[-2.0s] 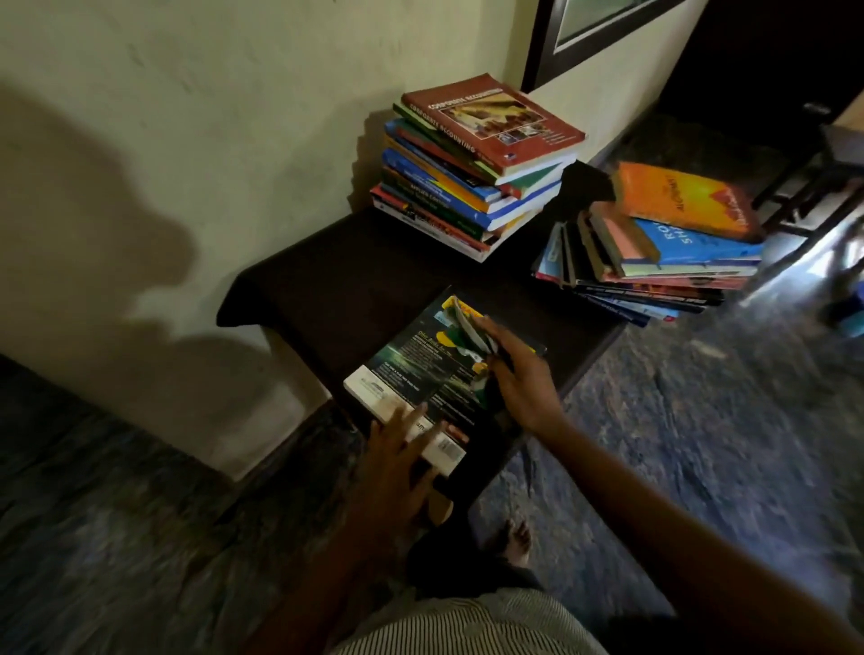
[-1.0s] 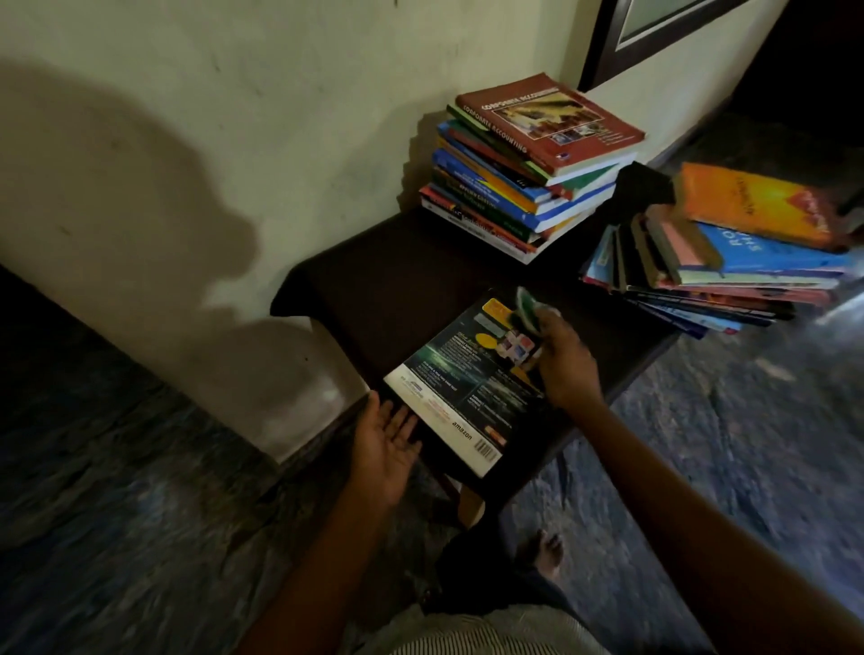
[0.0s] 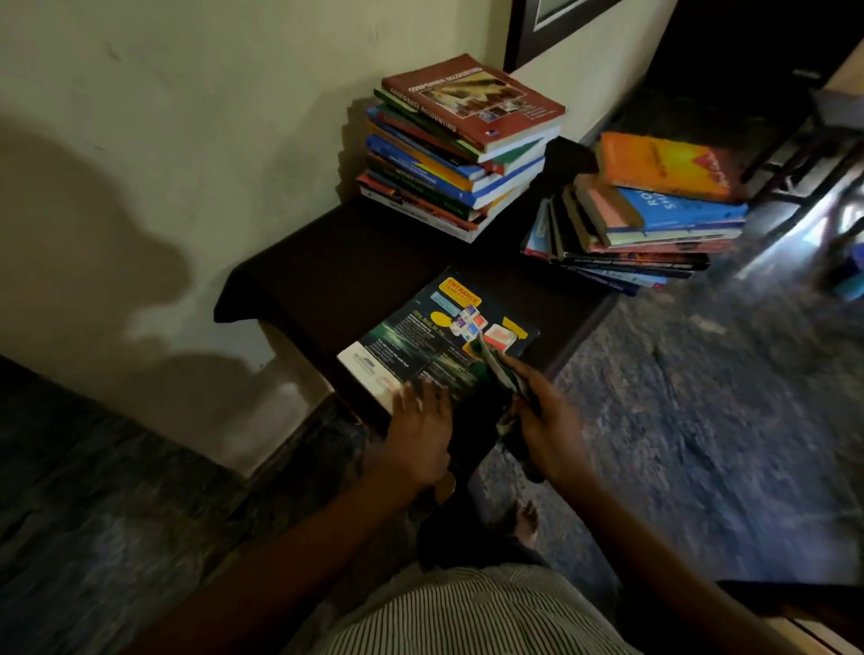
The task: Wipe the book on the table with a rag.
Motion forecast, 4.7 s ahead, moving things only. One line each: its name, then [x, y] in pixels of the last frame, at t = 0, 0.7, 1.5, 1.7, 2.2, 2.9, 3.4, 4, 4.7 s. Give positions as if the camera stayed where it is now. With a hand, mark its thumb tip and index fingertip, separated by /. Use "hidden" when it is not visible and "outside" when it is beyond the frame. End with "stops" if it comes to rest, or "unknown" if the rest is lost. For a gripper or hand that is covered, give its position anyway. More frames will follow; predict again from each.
green and white rag: [505, 381] [437, 250] [440, 258] [490, 235] [564, 189] [500, 202] [440, 314] [384, 373] [455, 316]
green Chemistry Lab Manual book: [439, 351] [347, 268] [332, 254] stops
red Corporate Accounting book: [473, 100] [473, 100] [473, 100] [473, 100] [481, 94] [461, 180] [445, 354] [444, 346] [440, 357]
left hand: [442, 439]/[440, 375] [302, 296]/[307, 292] [355, 258]/[357, 250] [422, 174]/[425, 173] [487, 129]/[451, 142] [424, 241]/[416, 245] [380, 402]/[385, 398] [350, 402]/[377, 401] [371, 417]/[380, 411]
right hand: [522, 399]/[505, 353] [460, 280]/[434, 223] [466, 279]/[442, 230] [517, 260]/[503, 209] [578, 218]/[581, 148] [523, 226]/[502, 178] [458, 320]/[429, 293] [399, 399]/[379, 379] [466, 352]/[456, 325]

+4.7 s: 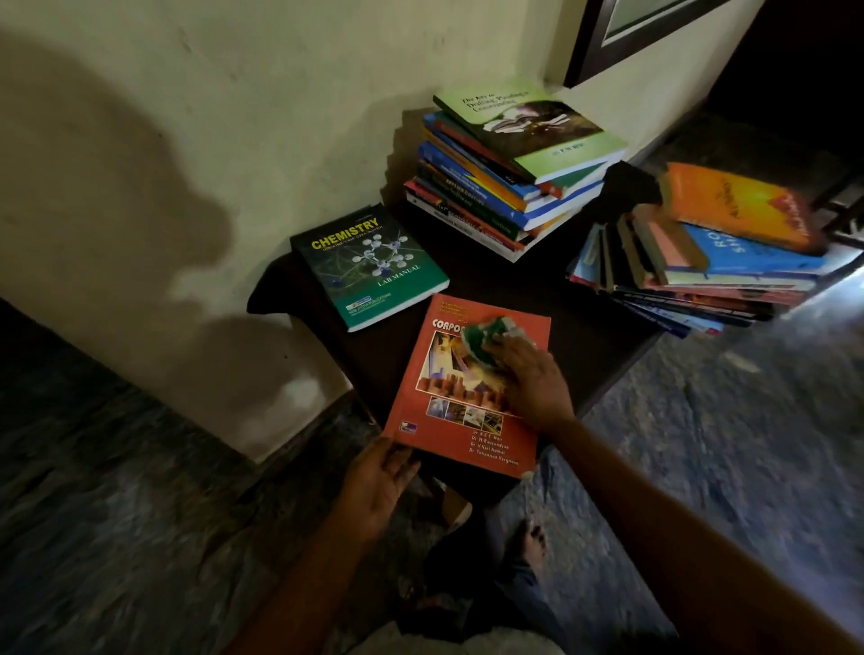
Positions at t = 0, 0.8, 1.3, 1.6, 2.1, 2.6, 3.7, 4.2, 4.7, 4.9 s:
green and white rag: [491, 340] [553, 332] [564, 401] [519, 320] [442, 347] [552, 362] [552, 350] [469, 273] [453, 286] [450, 289]
red Corporate Accounting book: [473, 384] [502, 281] [499, 372] [490, 382] [501, 380] [498, 381] [516, 319] [379, 246] [380, 274] [385, 275]
left hand: [394, 436]/[404, 432] [449, 317]/[437, 292] [476, 457]/[483, 443] [471, 461]/[466, 421] [396, 427]/[418, 425] [463, 457]/[451, 429] [460, 351]/[464, 320] [340, 271]/[354, 271] [359, 322]/[356, 316] [365, 331]/[358, 328]
right hand: [499, 380]/[491, 350] [565, 369]/[561, 316] [581, 423]/[573, 381] [538, 330]/[528, 290] [450, 382]/[438, 346] [546, 407]/[541, 365] [588, 393]/[566, 332] [503, 301]/[475, 248] [487, 310]/[460, 263] [481, 311]/[457, 266]

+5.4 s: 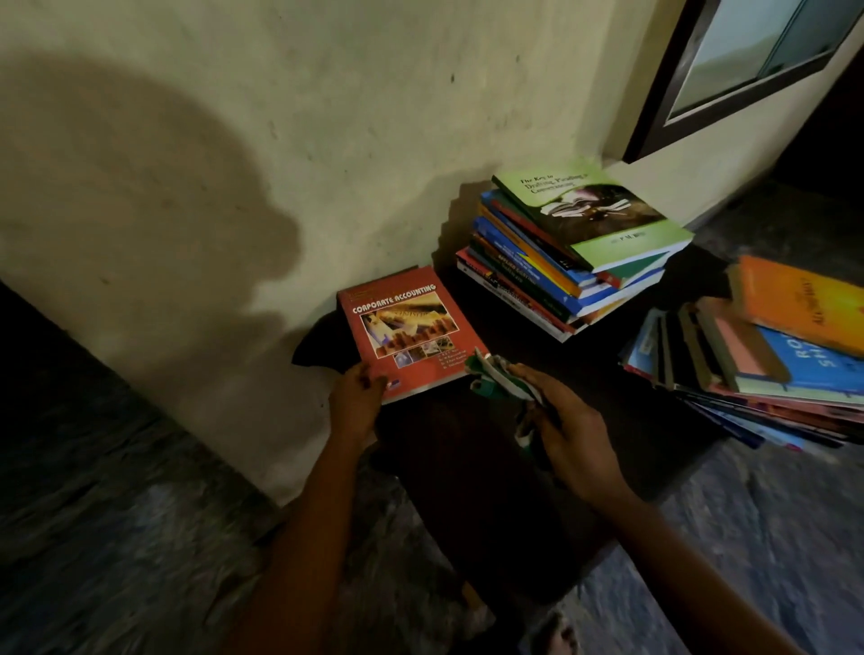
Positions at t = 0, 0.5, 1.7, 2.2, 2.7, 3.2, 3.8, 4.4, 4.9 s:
green and white rag: [505, 384] [647, 350] [559, 409] [514, 379] [459, 511] [529, 466] [605, 476] [602, 518] [561, 409]
light green Drafting, Pleading & Conveyancing book: [591, 213] [593, 212] [518, 465] [513, 479] [516, 476] [513, 479] [541, 412] [534, 490] [523, 505]
left hand: [390, 371]/[386, 363] [564, 244]/[554, 266] [438, 471]/[443, 462] [415, 505]/[436, 508] [387, 485]/[432, 504] [411, 499]/[433, 511] [488, 447]/[486, 423] [497, 583]/[519, 567] [446, 571]/[450, 555]
right hand: [536, 409]/[519, 363] [666, 388]/[667, 335] [616, 445]/[576, 390] [524, 418]/[511, 373] [489, 516]/[457, 477] [540, 526]/[525, 488] [627, 519]/[621, 466] [621, 544]/[606, 486] [567, 449]/[557, 402]

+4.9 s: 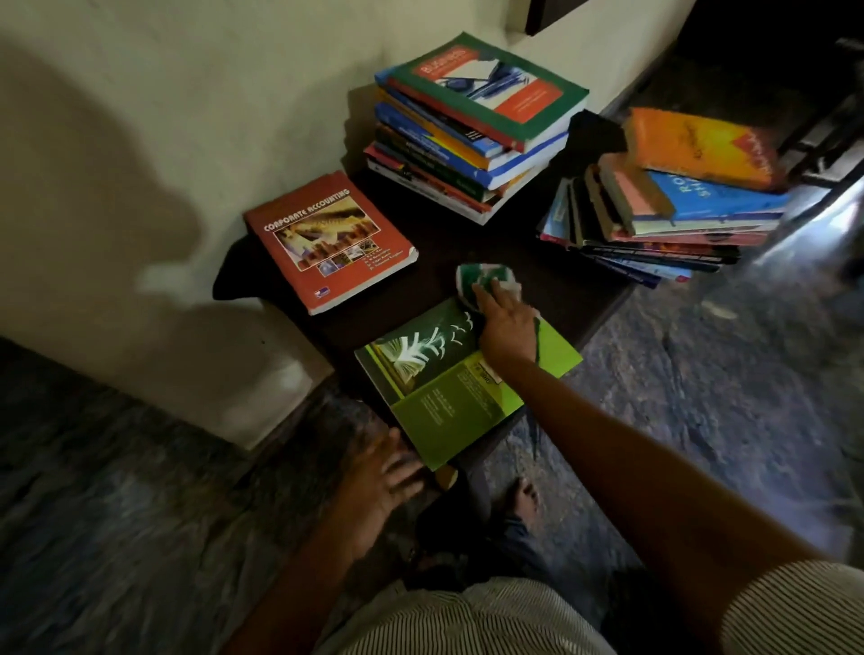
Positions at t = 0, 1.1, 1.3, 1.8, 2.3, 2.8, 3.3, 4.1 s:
green and white rag: [486, 285] [434, 414] [483, 341] [461, 222] [458, 268] [523, 232] [571, 200] [607, 195]
light green Drafting, Pleading & Conveyancing book: [462, 373] [465, 362] [459, 352] [353, 154] [348, 251] [347, 244] stops
left hand: [401, 441]/[404, 430] [401, 402]/[417, 416] [415, 366]/[418, 377] [319, 214]/[318, 212] [367, 337]/[381, 296] [453, 146]/[444, 149] [499, 123]/[425, 126] [528, 124]/[528, 143]
right hand: [496, 319]/[482, 279] [481, 424]/[454, 384] [517, 375]/[484, 324] [492, 260]/[470, 198] [495, 298]/[471, 252] [547, 264]/[535, 214] [590, 236]/[586, 173] [626, 230]/[628, 173]

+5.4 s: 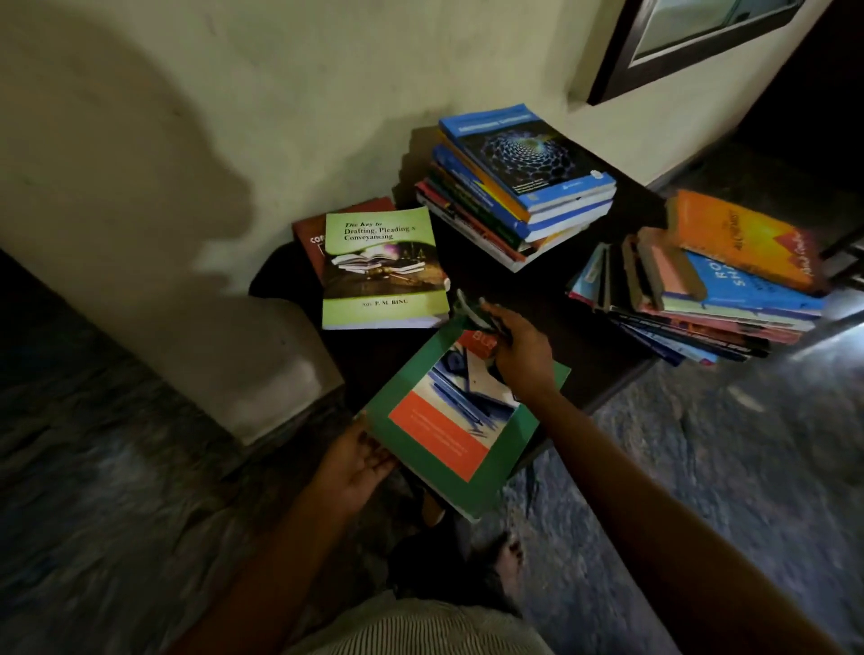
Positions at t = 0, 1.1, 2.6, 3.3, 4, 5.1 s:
green and white rag: [479, 317] [464, 386] [521, 430] [416, 362] [450, 412] [526, 336]
green and orange Business Communication book: [462, 408] [459, 405] [470, 412] [475, 408] [471, 409] [480, 362]
left hand: [374, 416]/[389, 421] [356, 419]/[385, 425] [425, 497]/[443, 463] [365, 432]/[392, 436] [372, 432]/[395, 439] [427, 388]/[425, 365]
right hand: [489, 338]/[486, 302] [469, 440]/[461, 412] [549, 468]/[534, 423] [408, 404]/[398, 372] [441, 463]/[440, 431] [547, 373]/[539, 315]

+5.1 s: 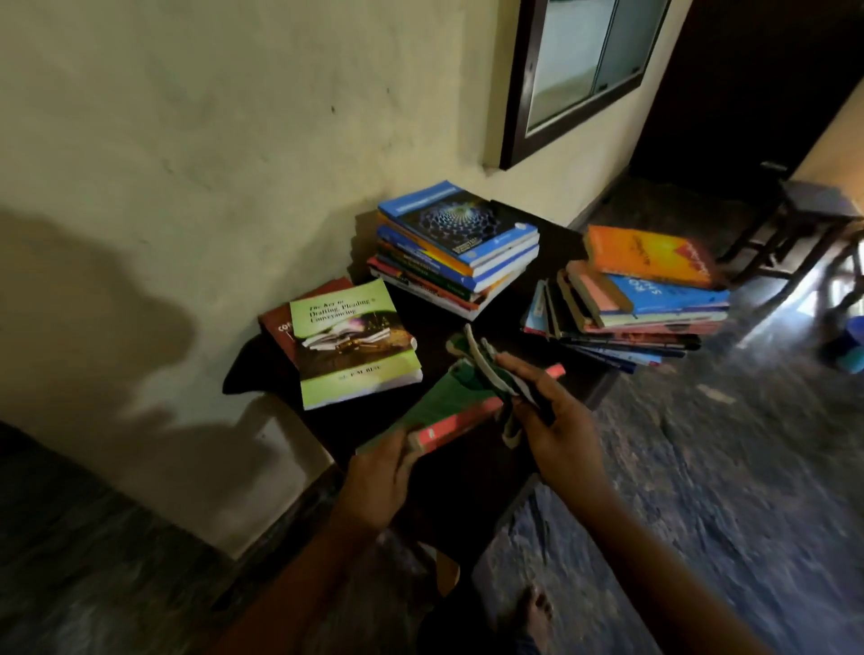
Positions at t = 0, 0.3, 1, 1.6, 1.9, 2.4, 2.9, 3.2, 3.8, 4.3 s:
green and white rag: [491, 371] [447, 292] [421, 322] [542, 302] [561, 302] [529, 300] [451, 377] [477, 382] [382, 499] [465, 463]
green and orange Business Communication book: [459, 405] [387, 352] [349, 339] stops
blue and black Engineering Chemistry book: [456, 220] [456, 220] [456, 220] [457, 216] [460, 217] [441, 253] [467, 475] [467, 471] [475, 461] [468, 466]
left hand: [415, 440]/[410, 420] [319, 382]/[327, 371] [339, 401]/[359, 405] [471, 241]/[469, 258] [477, 255]/[465, 258] [420, 307]/[425, 302] [394, 489]/[400, 483] [386, 499]/[397, 499] [343, 491]/[395, 497] [362, 490]/[394, 503]
right hand: [517, 399]/[497, 351] [481, 328]/[461, 284] [448, 339]/[426, 303] [561, 331]/[556, 292] [578, 330]/[573, 289] [551, 332]/[538, 294] [483, 393]/[458, 361] [497, 406]/[482, 367] [426, 503]/[397, 481] [484, 510]/[469, 473]

